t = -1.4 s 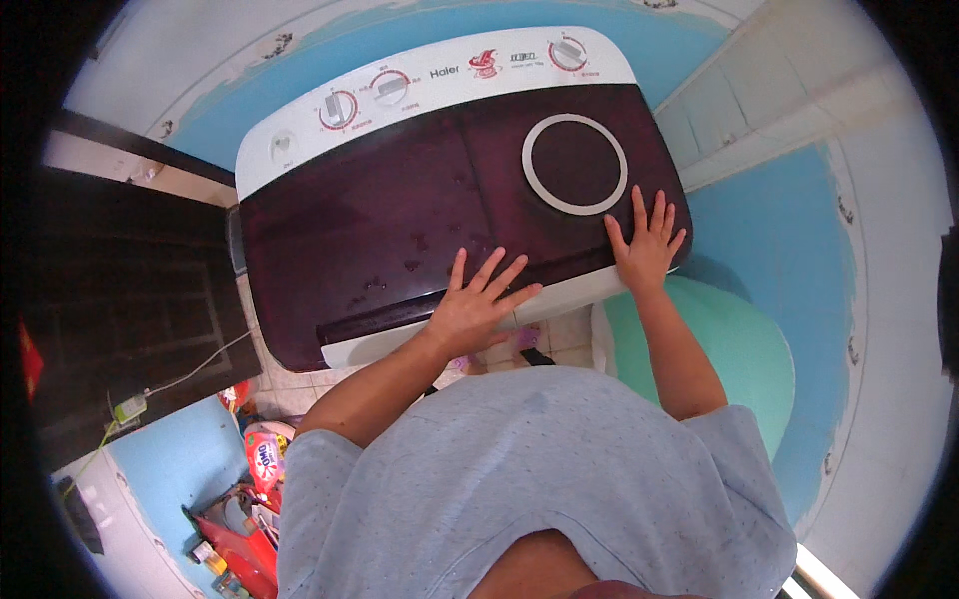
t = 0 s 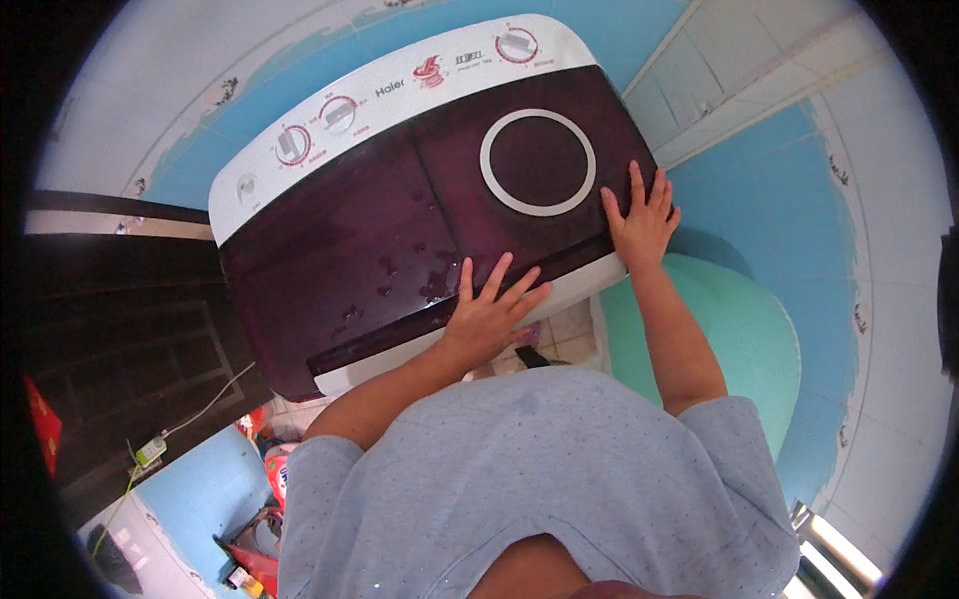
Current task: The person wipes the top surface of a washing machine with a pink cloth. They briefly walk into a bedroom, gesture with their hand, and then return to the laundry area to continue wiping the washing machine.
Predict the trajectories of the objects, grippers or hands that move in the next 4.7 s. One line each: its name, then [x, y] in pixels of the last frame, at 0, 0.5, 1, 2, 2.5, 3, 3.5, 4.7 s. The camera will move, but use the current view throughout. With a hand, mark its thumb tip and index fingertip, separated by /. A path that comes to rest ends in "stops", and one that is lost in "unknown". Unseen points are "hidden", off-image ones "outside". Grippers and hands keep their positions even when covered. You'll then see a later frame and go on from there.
left hand: [528, 336]/[548, 287] [525, 335]/[551, 286] [528, 333]/[551, 283] [534, 321]/[556, 278] [550, 293]/[573, 260] [561, 282]/[580, 254] [557, 292]/[576, 258] [553, 288]/[575, 254]
right hand: [603, 194]/[635, 164] [604, 193]/[635, 163] [607, 192]/[636, 161] [615, 186]/[641, 158] [629, 169]/[651, 142] [639, 162]/[659, 136] [631, 166]/[652, 140] [635, 159]/[656, 133]

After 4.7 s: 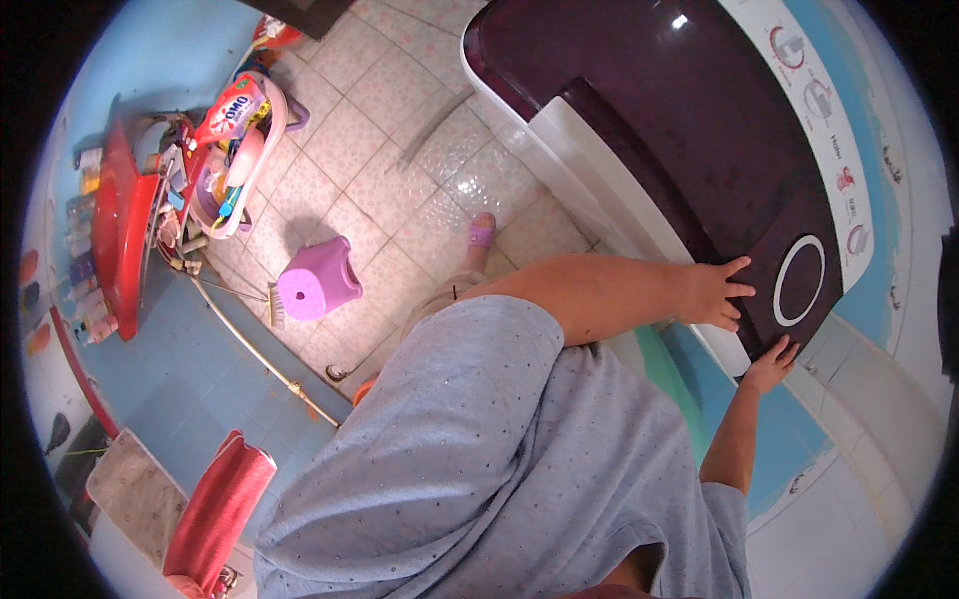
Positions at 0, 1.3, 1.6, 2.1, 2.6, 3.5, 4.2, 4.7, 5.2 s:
pink cloth: [183, 587] [183, 587] [183, 587] [183, 587] [183, 587] [183, 587] [196, 597] hidden [823, 222]
left hand: [701, 321]/[733, 330] [687, 316]/[731, 326] [689, 316]/[730, 326] [695, 315]/[731, 326] [660, 283]/[709, 240] [189, 268]/[164, 256] [197, 590]/[200, 597] [88, 217]/[69, 199] [725, 269]/[764, 237]
right hand: [785, 338]/[798, 343] [783, 333]/[798, 339] [784, 334]/[798, 340] [782, 335]/[796, 339] [784, 324]/[794, 326] [684, 196]/[719, 177] [714, 226]/[751, 211] [727, 283]/[765, 282] [719, 292]/[757, 296]

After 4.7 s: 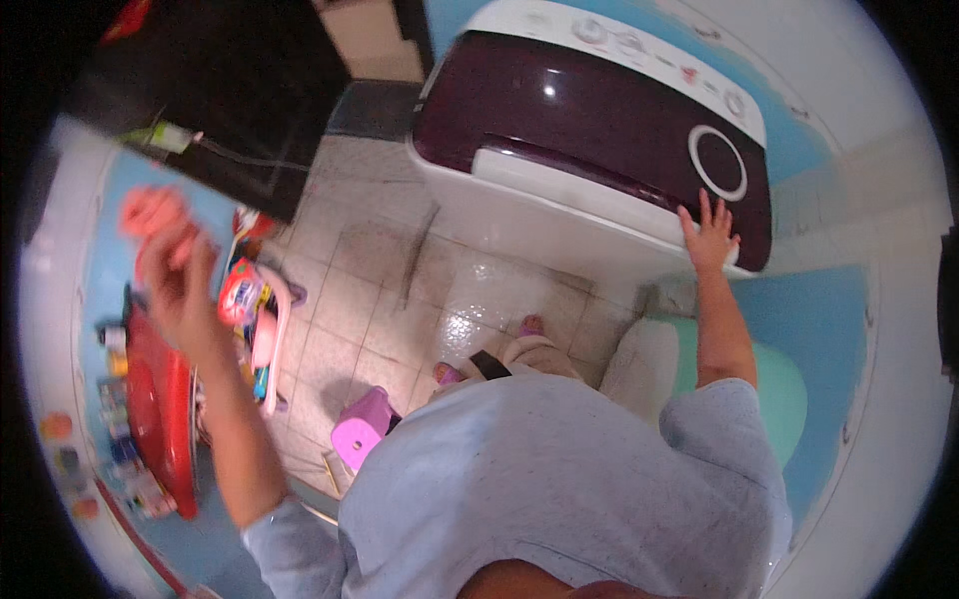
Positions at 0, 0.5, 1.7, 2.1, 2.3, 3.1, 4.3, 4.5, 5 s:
pink cloth: [156, 225] [691, 113] [625, 155] [489, 111] [604, 103] [660, 136] [698, 199] [704, 211] [707, 212]
left hand: [187, 258]/[171, 240] [654, 191]/[659, 151] [695, 260]/[707, 241] [696, 259]/[703, 247] [687, 261]/[700, 251] [679, 269]/[703, 246] [620, 50]/[603, 44] [621, 44]/[599, 42] [672, 251]/[684, 204]
right hand: [678, 213]/[703, 191] [673, 219]/[702, 200] [603, 191]/[584, 153] [482, 161]/[455, 131] [583, 112]/[581, 83] [646, 131]/[653, 100] unknown

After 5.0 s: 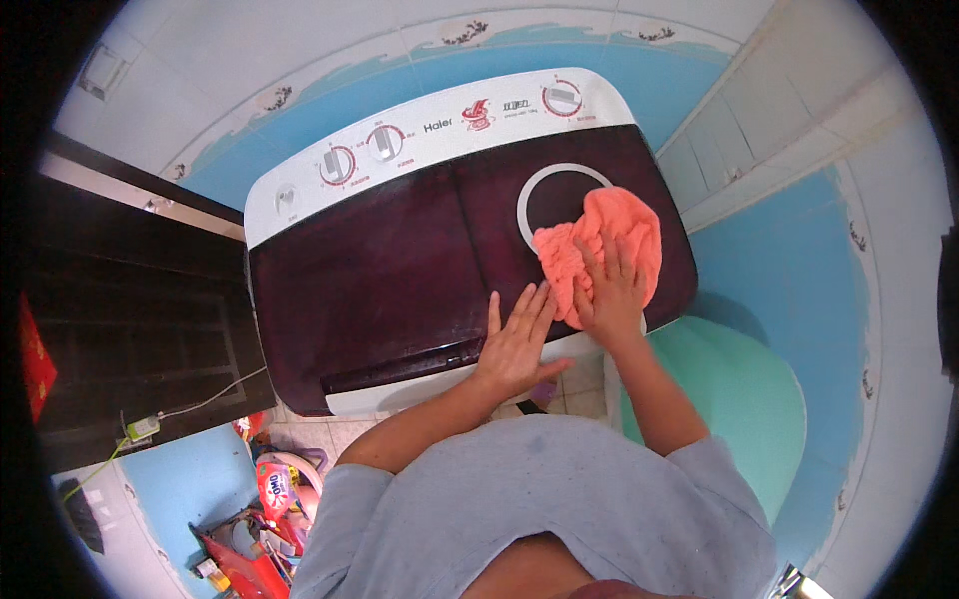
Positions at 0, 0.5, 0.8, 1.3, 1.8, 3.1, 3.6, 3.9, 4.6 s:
pink cloth: [602, 255] [496, 199] [634, 165] [480, 109] [612, 160] [574, 301] [625, 298] [519, 325] [471, 347]
left hand: [567, 360]/[556, 298] [569, 364]/[565, 304] [571, 365]/[568, 306] [575, 366]/[572, 307] [575, 366]/[570, 305] [512, 374]/[496, 299] [516, 371]/[494, 297] [511, 364]/[505, 303] [434, 377]/[436, 352]
right hand: [579, 280]/[585, 240] [483, 228]/[466, 193] [605, 158]/[623, 134] [458, 123]/[454, 95] [587, 187]/[591, 161] [540, 333]/[558, 317] [595, 329]/[606, 296] [498, 375]/[514, 337] [547, 319]/[550, 278]

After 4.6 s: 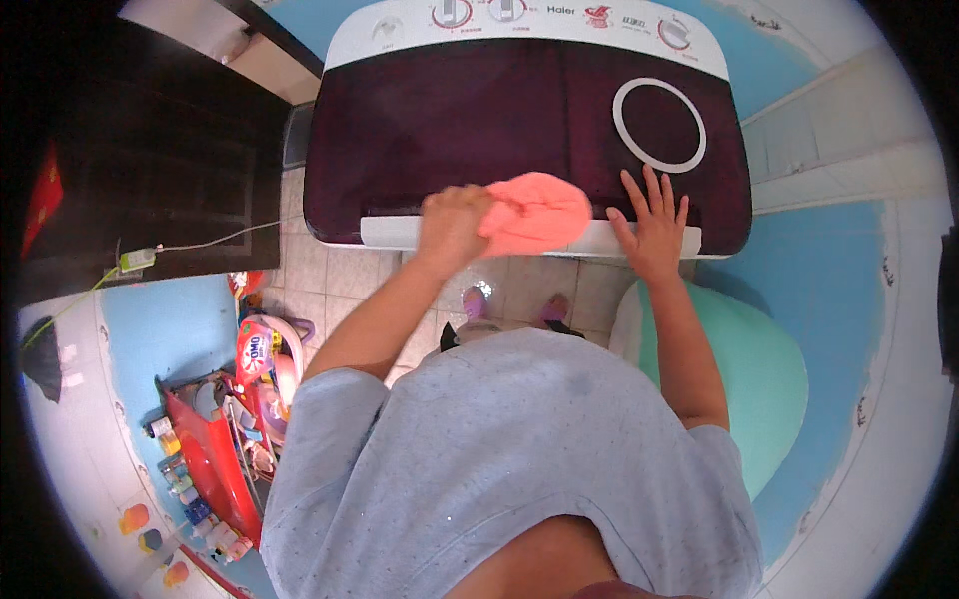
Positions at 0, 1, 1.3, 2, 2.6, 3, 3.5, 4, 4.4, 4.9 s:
pink cloth: [527, 214] [432, 217] [310, 175] [489, 88] [384, 159] [395, 128] [393, 128] [361, 61] [405, 119] [407, 24]
left hand: [480, 234]/[491, 208] [434, 218]/[411, 201] [348, 171]/[328, 165] [461, 89]/[455, 80] [415, 156]/[366, 142] [424, 115]/[377, 108] [415, 118]/[375, 111] [377, 58]/[354, 45] [407, 124]/[399, 91] [423, 18]/outside
right hand: [609, 210]/[623, 173] [625, 208]/[634, 173] [627, 211]/[635, 176] [632, 217]/[638, 182] [637, 215]/[642, 179] [649, 205]/[647, 169] [646, 205]/[650, 162] [632, 217]/[640, 169] [628, 221]/[636, 170] [627, 226]/[635, 172]

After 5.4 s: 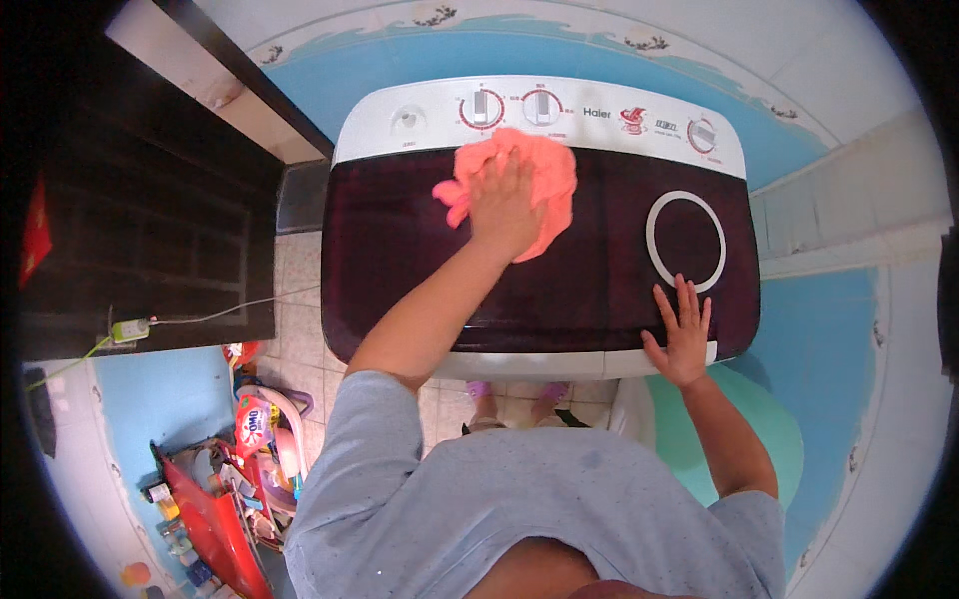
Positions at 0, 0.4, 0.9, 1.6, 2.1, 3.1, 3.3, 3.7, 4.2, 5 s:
pink cloth: [514, 190] [543, 186] [374, 140] [482, 287] [390, 296] [593, 220] [604, 207] [613, 243] [678, 202] [741, 255]
left hand: [542, 203]/[528, 164] [553, 201]/[550, 165] [391, 139]/[371, 115] [504, 315]/[494, 278] [400, 324]/[378, 300] [581, 248]/[555, 213] [637, 270]/[577, 208] [645, 366]/[663, 308] [648, 368]/[663, 314] [648, 371]/[665, 315]
right hand: [647, 336]/[657, 288] [649, 336]/[658, 288] [654, 334]/[661, 288] [649, 320]/[658, 277] [648, 314]/[656, 275] [637, 314]/[651, 275] [637, 314]/[653, 275] [677, 295]/[686, 264] [655, 200]/[668, 175] [726, 257]/[740, 237]

